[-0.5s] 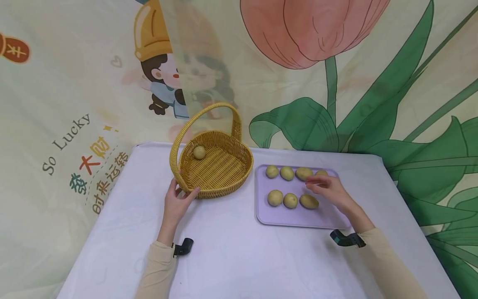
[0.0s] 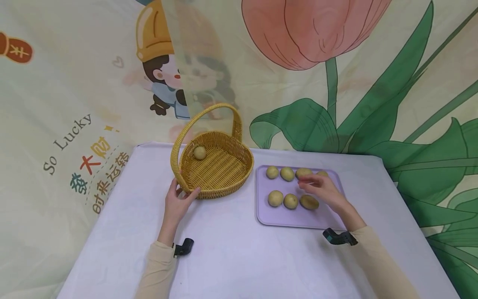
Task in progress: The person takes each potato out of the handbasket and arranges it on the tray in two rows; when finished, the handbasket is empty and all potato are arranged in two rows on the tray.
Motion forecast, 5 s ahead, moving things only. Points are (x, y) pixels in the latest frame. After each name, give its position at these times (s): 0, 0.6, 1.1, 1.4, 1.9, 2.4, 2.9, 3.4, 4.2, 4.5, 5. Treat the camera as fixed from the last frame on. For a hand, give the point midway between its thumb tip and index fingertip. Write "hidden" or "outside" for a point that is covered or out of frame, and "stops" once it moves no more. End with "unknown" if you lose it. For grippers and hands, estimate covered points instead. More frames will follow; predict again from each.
right hand: (299, 183) (292, 179) (285, 177) (280, 175) (272, 174) (265, 172) (257, 170) (251, 165) (235, 157) (229, 156) (219, 156)

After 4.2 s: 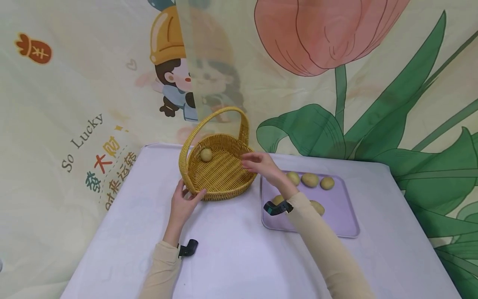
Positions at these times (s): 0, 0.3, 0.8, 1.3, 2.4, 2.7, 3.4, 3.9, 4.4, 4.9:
right hand: (241, 160) (236, 158) (226, 158) (219, 155) (210, 154) (208, 154) stops

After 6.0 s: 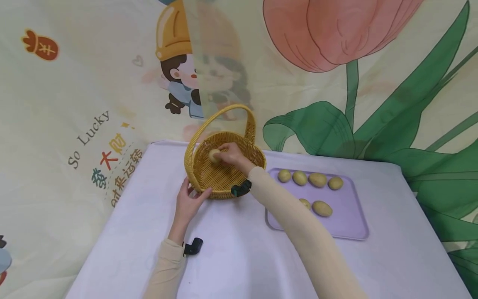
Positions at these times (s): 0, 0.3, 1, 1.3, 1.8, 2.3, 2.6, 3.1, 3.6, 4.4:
small yellow potato: (215, 155) (215, 156) (220, 156) (222, 156) (226, 158) (230, 161) (230, 161) (233, 163) (236, 164) (241, 167)
right hand: (214, 153) (214, 153) (218, 154) (221, 153) (225, 155) (228, 157) (229, 159) (232, 161) (235, 162) (240, 164)

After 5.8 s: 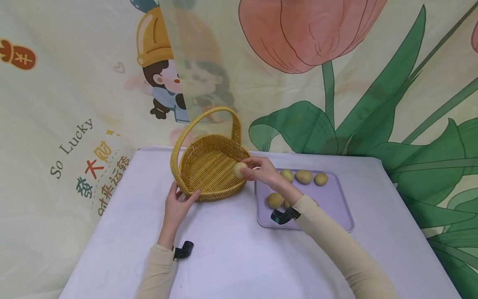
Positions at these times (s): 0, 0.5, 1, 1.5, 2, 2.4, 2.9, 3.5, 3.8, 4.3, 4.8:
small yellow potato: (240, 169) (245, 172) (255, 175) (266, 175) (279, 179) (289, 182) (304, 186) (323, 195) (328, 200) (330, 204) (329, 205)
right hand: (239, 167) (244, 169) (253, 172) (266, 173) (278, 176) (289, 179) (305, 182) (325, 192) (329, 196) (330, 201) (330, 202)

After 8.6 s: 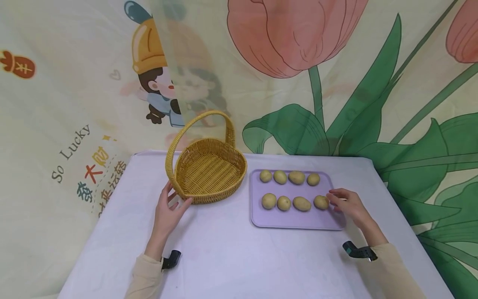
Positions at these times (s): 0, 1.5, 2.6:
left hand: (180, 189) (184, 194) (224, 175)

